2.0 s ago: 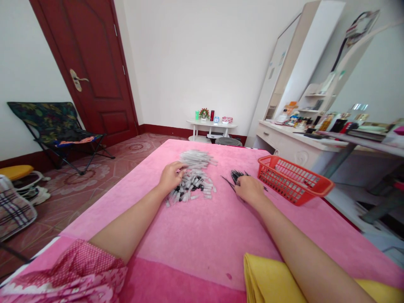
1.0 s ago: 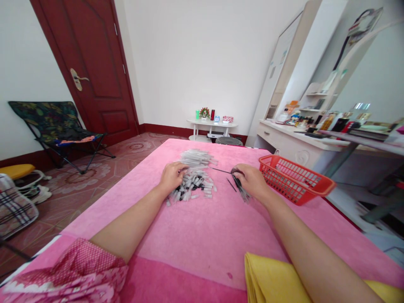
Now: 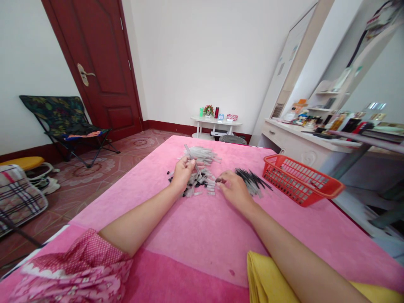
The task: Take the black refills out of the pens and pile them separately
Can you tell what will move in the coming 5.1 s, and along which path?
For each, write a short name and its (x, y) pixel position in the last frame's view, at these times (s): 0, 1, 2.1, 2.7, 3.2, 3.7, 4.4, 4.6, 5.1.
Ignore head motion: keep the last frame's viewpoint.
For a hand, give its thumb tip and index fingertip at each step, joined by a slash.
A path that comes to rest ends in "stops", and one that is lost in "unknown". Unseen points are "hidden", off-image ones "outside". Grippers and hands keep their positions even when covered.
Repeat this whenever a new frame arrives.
translucent gray pen barrel: (188, 155) (197, 159) (212, 171) stops
left hand: (197, 160)/(197, 160) (201, 165)/(201, 164) (208, 176)/(213, 172) stops
right hand: (220, 182)/(217, 183) (209, 188)/(206, 184) (231, 168)/(228, 166) (229, 171)/(226, 169) (227, 170)/(227, 178) stops

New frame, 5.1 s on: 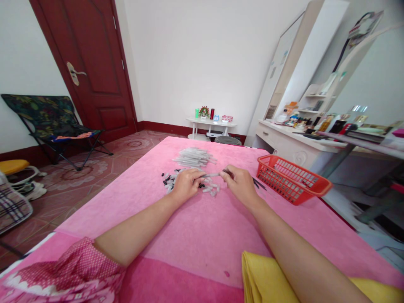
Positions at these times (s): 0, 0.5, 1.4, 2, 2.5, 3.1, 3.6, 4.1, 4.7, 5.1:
left hand: (203, 179)/(208, 176) (204, 180)/(208, 177) (188, 163)/(190, 163) (172, 177)/(175, 174) (174, 182)/(179, 177) (192, 169)/(193, 166) (195, 173)/(198, 169) (195, 172)/(198, 170) (199, 167)/(194, 170) (201, 170)/(197, 170)
right hand: (222, 173)/(223, 177) (220, 173)/(221, 175) (228, 169)/(226, 175) (227, 170)/(225, 177) (226, 172)/(224, 178) (228, 166)/(226, 170) (228, 167)/(226, 171) (228, 167)/(225, 170) (226, 170)/(221, 170) (227, 172)/(224, 175)

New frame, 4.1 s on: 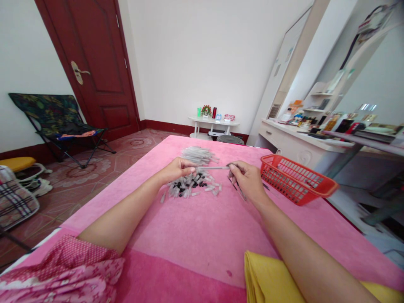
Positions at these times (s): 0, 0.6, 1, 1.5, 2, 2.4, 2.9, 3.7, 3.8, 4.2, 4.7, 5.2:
translucent gray pen barrel: (212, 167) (213, 167) (214, 170) (216, 174) (275, 156) (293, 159) (293, 155) hidden hidden hidden hidden hidden
left hand: (198, 171)/(200, 169) (202, 166)/(196, 168) (204, 169)/(200, 169) (212, 175)/(213, 172) (198, 166)/(198, 164) (199, 168)/(200, 166) (200, 170)/(201, 168) (200, 171)/(201, 169) (200, 171)/(202, 170) (185, 161)/(186, 160) (184, 163)/(186, 161) (186, 165)/(190, 163)
right hand: (231, 166)/(228, 169) (229, 169)/(224, 169) (230, 171)/(226, 174) (228, 176)/(223, 175) (280, 157)/(278, 154) (299, 153)/(316, 143) (311, 155)/(311, 149) (295, 155)/(295, 153) (287, 154)/(286, 152) (235, 182)/(233, 181) (233, 186)/(233, 185) (233, 186)/(232, 184)

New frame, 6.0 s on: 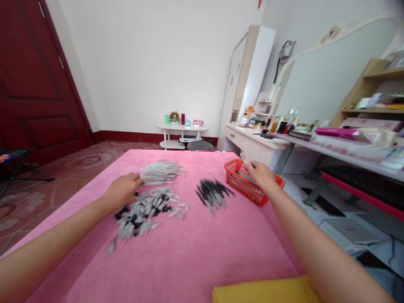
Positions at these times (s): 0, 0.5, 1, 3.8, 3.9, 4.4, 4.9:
translucent gray pen barrel: hidden hidden hidden (145, 160) (133, 151) (111, 166) (133, 173)
left hand: (135, 188)/(143, 186) (163, 185)/(166, 180) (158, 175)/(161, 170) (147, 167)/(148, 164) (135, 161)/(134, 160) (119, 166)/(121, 165) (136, 178)/(141, 174)

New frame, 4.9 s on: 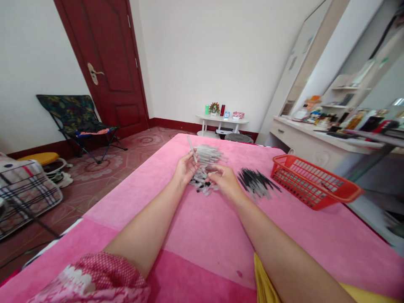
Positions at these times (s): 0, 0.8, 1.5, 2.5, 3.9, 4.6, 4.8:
translucent gray pen barrel: (191, 148) (205, 163) (204, 162) (208, 159) (195, 162) stops
black pen refill: hidden (243, 179) (239, 151) (232, 161) hidden hidden hidden
left hand: (193, 153)/(196, 151) (213, 164)/(211, 163) (206, 166)/(213, 162) (212, 160)/(207, 149) (194, 153)/(196, 154) (197, 154)/(199, 155) (198, 155)/(200, 156)
right hand: (209, 176)/(204, 170) (247, 187)/(247, 185) (251, 154)/(245, 152) (245, 164)/(242, 162) (202, 190)/(201, 182) (203, 187)/(203, 184) (202, 186)/(203, 179)

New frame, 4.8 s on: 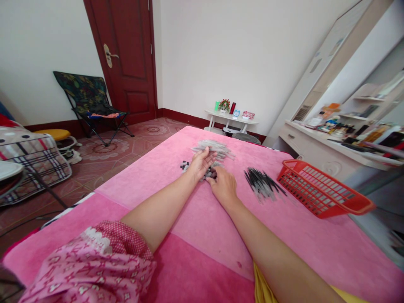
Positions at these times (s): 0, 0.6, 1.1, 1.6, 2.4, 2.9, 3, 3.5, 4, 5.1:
translucent gray pen barrel: (207, 155) (207, 154) (207, 155) (211, 157) (222, 159) (223, 161) stops
left hand: (209, 147)/(211, 148) (210, 148)/(211, 148) (211, 149)/(212, 149) (214, 150)/(214, 151) (222, 156)/(222, 156) (222, 157)/(222, 156) (223, 157)/(222, 157) stops
right hand: (209, 178)/(211, 172) (220, 177)/(216, 174) (208, 180)/(208, 176) (214, 175)/(214, 173) (235, 167)/(235, 165) (235, 168)/(234, 166) (235, 168)/(234, 165) (237, 165)/(234, 173) stops

